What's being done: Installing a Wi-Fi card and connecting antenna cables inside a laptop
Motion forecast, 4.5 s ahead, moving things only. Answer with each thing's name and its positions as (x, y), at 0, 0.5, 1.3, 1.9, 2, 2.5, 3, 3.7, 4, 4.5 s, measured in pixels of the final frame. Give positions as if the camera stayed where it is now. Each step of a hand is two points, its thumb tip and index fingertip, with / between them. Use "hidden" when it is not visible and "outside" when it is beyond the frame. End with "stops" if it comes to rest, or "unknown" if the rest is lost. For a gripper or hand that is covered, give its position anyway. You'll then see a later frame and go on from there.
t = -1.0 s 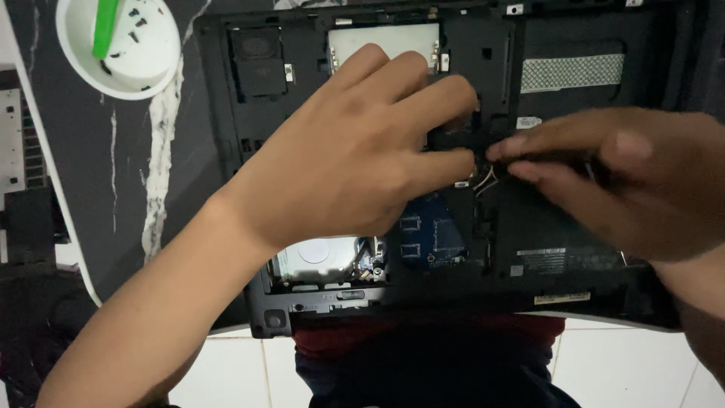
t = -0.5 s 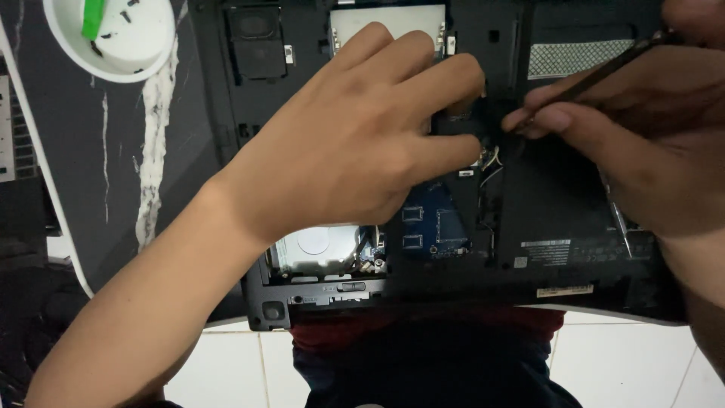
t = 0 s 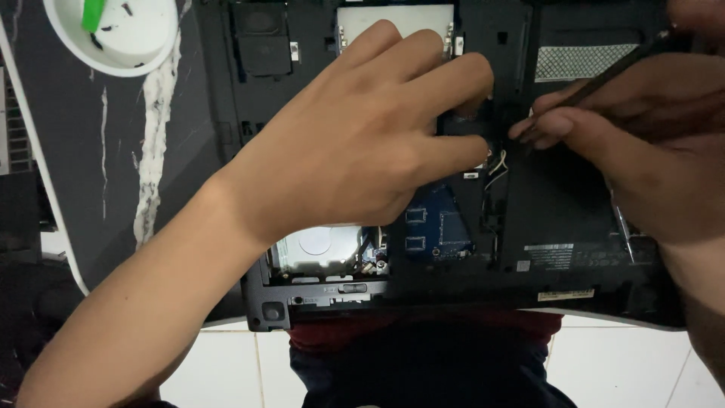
black precision screwdriver: (591, 86) (593, 90) (572, 146) (565, 169) (564, 163) (569, 149) (561, 155) (573, 151) (575, 164) (575, 156)
left hand: (433, 111)/(452, 152) (436, 111)/(459, 150) (421, 107)/(440, 157) (419, 107)/(439, 152) (423, 106)/(438, 151) (438, 106)/(448, 145) (448, 110)/(451, 142) (424, 103)/(448, 148) (418, 106)/(436, 154) (425, 108)/(446, 152)
right hand: (545, 108)/(559, 105) (539, 108)/(537, 121) (529, 151)/(534, 131) (525, 191)/(563, 171) (519, 179)/(564, 163) (527, 161)/(548, 147) (525, 180)/(602, 163) (555, 172)/(598, 161) (543, 170)/(604, 168) (558, 180)/(618, 172)

